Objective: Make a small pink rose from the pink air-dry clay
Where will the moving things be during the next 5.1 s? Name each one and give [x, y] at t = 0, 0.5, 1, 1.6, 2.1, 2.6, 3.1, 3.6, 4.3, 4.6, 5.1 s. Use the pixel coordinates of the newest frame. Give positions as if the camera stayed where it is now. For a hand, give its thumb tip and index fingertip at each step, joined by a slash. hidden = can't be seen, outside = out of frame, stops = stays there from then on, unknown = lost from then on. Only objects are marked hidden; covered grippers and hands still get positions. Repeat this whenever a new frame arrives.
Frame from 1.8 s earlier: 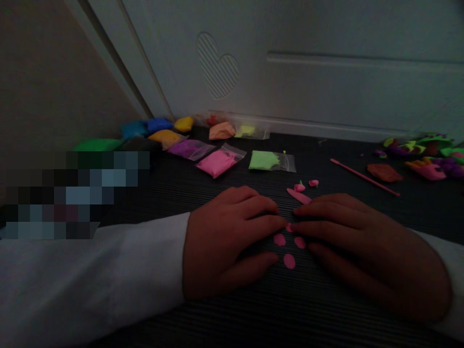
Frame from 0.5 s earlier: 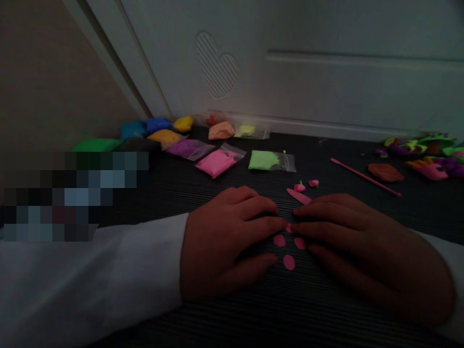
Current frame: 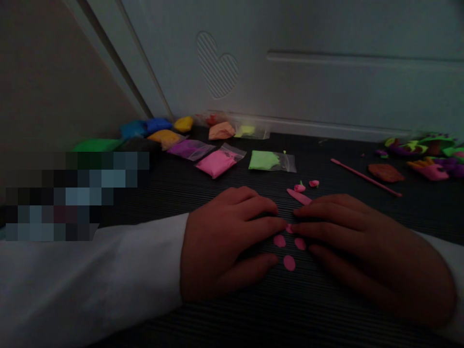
left hand: [276, 258]/[294, 230] [275, 258]/[294, 230] [275, 258]/[294, 220] [278, 265]/[292, 229] [278, 266]/[290, 231] [278, 266]/[292, 231] [277, 265]/[294, 232] [279, 258]/[293, 232] [282, 268]/[295, 229] [284, 274]/[295, 231] [270, 215]/[269, 224]
right hand: [319, 246]/[290, 234] [318, 247]/[293, 237] [320, 245]/[290, 231] [319, 246]/[293, 227] [319, 246]/[293, 231] [320, 246]/[292, 236] [320, 247]/[291, 233] [321, 247]/[292, 233] [322, 243]/[295, 219] [321, 244]/[292, 230] [332, 231]/[298, 219]

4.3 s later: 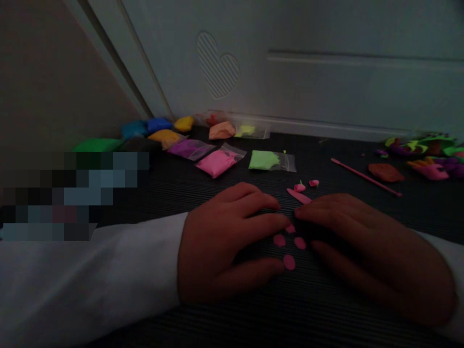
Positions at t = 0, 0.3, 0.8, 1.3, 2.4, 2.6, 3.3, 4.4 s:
left hand: [281, 267]/[295, 229] [283, 274]/[295, 231] [270, 215]/[269, 224] [254, 173]/[261, 190] [250, 170]/[264, 189] [253, 172]/[266, 189] [253, 174]/[264, 190] [258, 182]/[264, 184]
right hand: [322, 243]/[294, 219] [320, 243]/[292, 229] [332, 231]/[298, 218] [325, 233]/[294, 221] [316, 246]/[289, 230] [315, 254]/[290, 241] [318, 247]/[299, 238] [317, 246]/[294, 233]

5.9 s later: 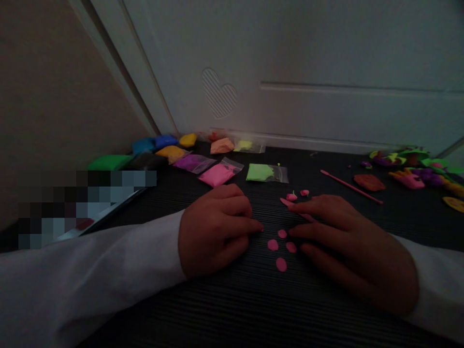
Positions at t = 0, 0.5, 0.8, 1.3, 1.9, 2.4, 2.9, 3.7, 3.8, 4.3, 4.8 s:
left hand: [249, 230]/[267, 230] [252, 238]/[267, 233] [252, 241]/[268, 234] [250, 239]/[270, 233] [254, 235]/[269, 236] [257, 243]/[272, 235] [255, 245]/[273, 229] [250, 233]/[272, 226] stops

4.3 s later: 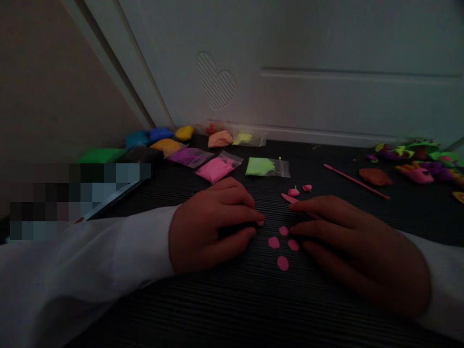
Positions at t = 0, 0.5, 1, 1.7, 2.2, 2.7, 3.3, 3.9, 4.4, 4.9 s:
left hand: [252, 231]/[272, 225] [251, 229]/[270, 227] [251, 230]/[268, 225] [252, 229]/[271, 219] [252, 227]/[266, 226] [251, 225]/[262, 230] [252, 226]/[259, 232] [252, 227]/[260, 231] stops

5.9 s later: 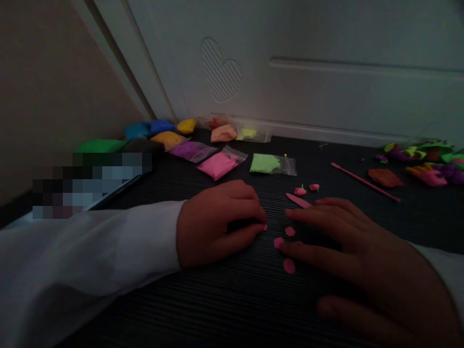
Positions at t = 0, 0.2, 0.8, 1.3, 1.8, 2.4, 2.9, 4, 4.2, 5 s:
small pink clay petal piece: [265, 227] [265, 227] [265, 227] [265, 227] [280, 237] [312, 271] hidden hidden hidden [309, 269]
left hand: [261, 227]/[268, 228] [262, 228]/[269, 229] [262, 229]/[269, 226] [261, 228]/[269, 227] [273, 236]/[279, 234] [306, 262]/[318, 266] [273, 253]/[287, 258] [274, 254]/[286, 261] [276, 254]/[288, 261] [276, 253]/[290, 262]
right hand: [314, 289]/[284, 246] [312, 290]/[281, 248] [307, 290]/[278, 242] [312, 285]/[286, 240] [329, 257]/[302, 219] [348, 260]/[318, 231] [344, 318]/[308, 268] [344, 314]/[311, 273] [338, 323]/[313, 274] [345, 303]/[314, 276]

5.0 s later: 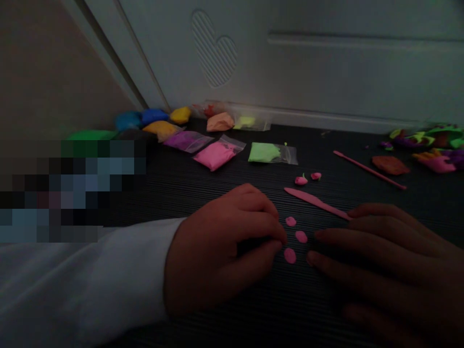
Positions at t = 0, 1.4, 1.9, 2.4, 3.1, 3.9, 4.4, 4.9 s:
left hand: [276, 244]/[291, 253] [275, 244]/[288, 249] [270, 235]/[283, 239] [261, 241]/[285, 252] [265, 245]/[292, 244] [268, 240]/[291, 243] stops
right hand: [347, 292]/[315, 266] [353, 286]/[315, 264] [353, 282]/[316, 265] [348, 283]/[312, 258] [348, 280]/[307, 262] [348, 282]/[310, 256] [350, 282]/[309, 258] [347, 279]/[307, 255]

